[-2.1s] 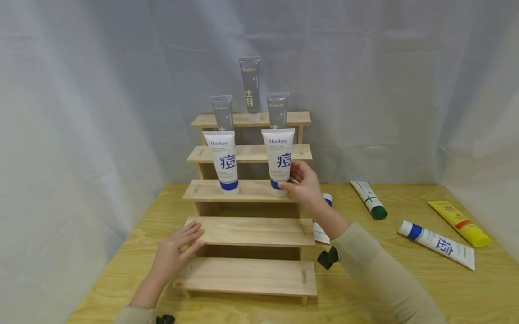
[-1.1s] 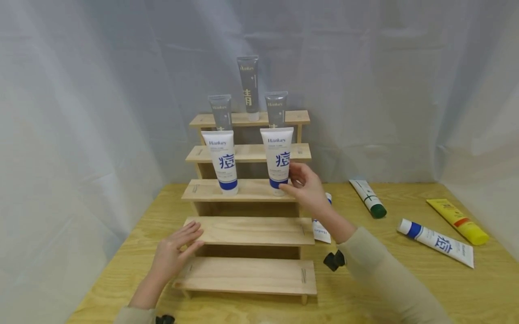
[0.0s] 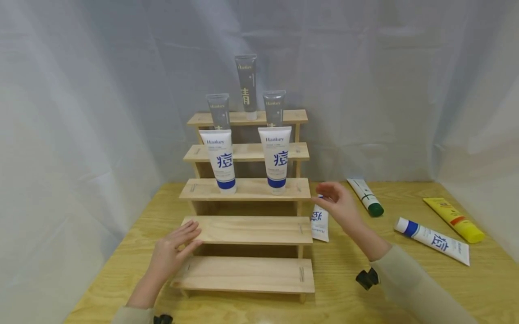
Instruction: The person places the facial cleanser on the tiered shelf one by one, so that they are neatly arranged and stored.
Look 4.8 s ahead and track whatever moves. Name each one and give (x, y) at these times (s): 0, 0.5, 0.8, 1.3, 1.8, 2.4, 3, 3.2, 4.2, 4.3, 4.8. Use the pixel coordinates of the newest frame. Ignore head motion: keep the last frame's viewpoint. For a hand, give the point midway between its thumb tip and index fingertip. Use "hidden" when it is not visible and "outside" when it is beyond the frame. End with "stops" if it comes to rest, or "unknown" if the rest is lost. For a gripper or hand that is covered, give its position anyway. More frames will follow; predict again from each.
white cleanser tube with blue band: (319, 218) (319, 218) (319, 218) (319, 218) (319, 218) (320, 217) (320, 217) (321, 218) (340, 221) stops
right hand: (307, 192) (315, 200) (316, 205) (318, 209) (317, 213) (314, 214) (314, 218) (316, 219) (336, 217) (336, 217) (331, 214)

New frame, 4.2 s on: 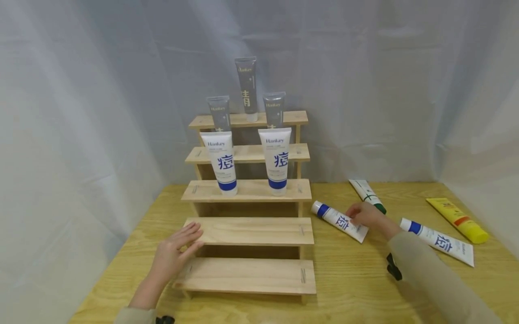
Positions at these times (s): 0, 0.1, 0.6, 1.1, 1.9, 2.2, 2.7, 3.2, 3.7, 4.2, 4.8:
white cleanser tube with blue band: (341, 221) (340, 222) (339, 221) (338, 220) (336, 220) (336, 219) (337, 219) (334, 220) (330, 219) (333, 213) (339, 206)
right hand: (338, 218) (338, 217) (333, 215) (332, 218) (336, 216) (340, 226) (339, 221) (327, 217) (322, 216) (326, 211) (331, 203)

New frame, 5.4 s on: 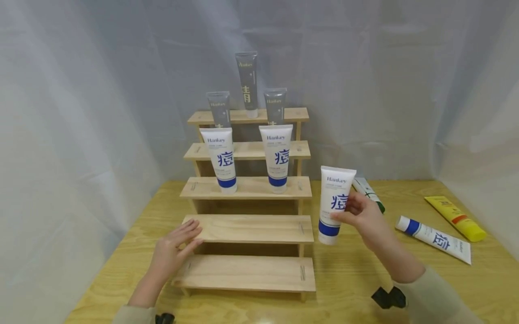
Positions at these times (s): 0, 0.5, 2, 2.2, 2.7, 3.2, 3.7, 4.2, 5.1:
white cleanser tube with blue band: (334, 203) (304, 205) (221, 205) stops
right hand: (323, 202) (296, 204) (218, 205) (217, 204) (216, 204) (224, 204) (248, 208) (283, 212) (333, 218)

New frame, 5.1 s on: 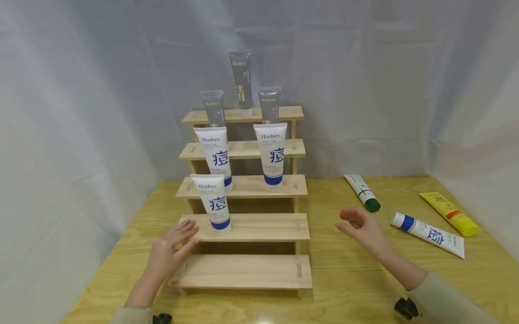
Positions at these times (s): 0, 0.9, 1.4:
right hand: (329, 216) (366, 225) (380, 230)

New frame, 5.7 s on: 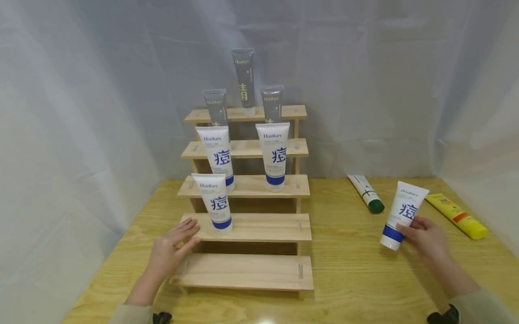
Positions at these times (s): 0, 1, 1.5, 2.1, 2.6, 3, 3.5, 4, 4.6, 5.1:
white cleanser tube with blue band: (403, 214) (354, 209) (320, 204) (287, 202) (276, 203) stops
right hand: (389, 218) (343, 213) (312, 209) (283, 207) (273, 207) (271, 208) (273, 208) (294, 206) (335, 205) (356, 202)

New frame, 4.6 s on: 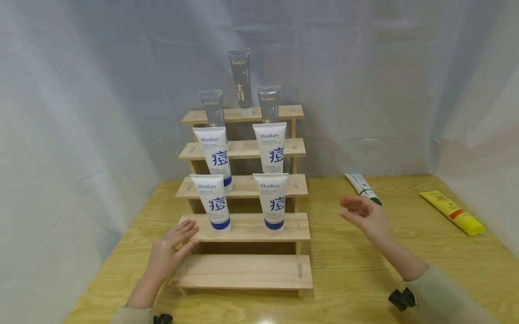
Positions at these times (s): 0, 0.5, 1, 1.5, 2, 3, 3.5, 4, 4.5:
right hand: (333, 204) (354, 200) (366, 193) (368, 187) (365, 189) (355, 197) (354, 202) (358, 203) (353, 201)

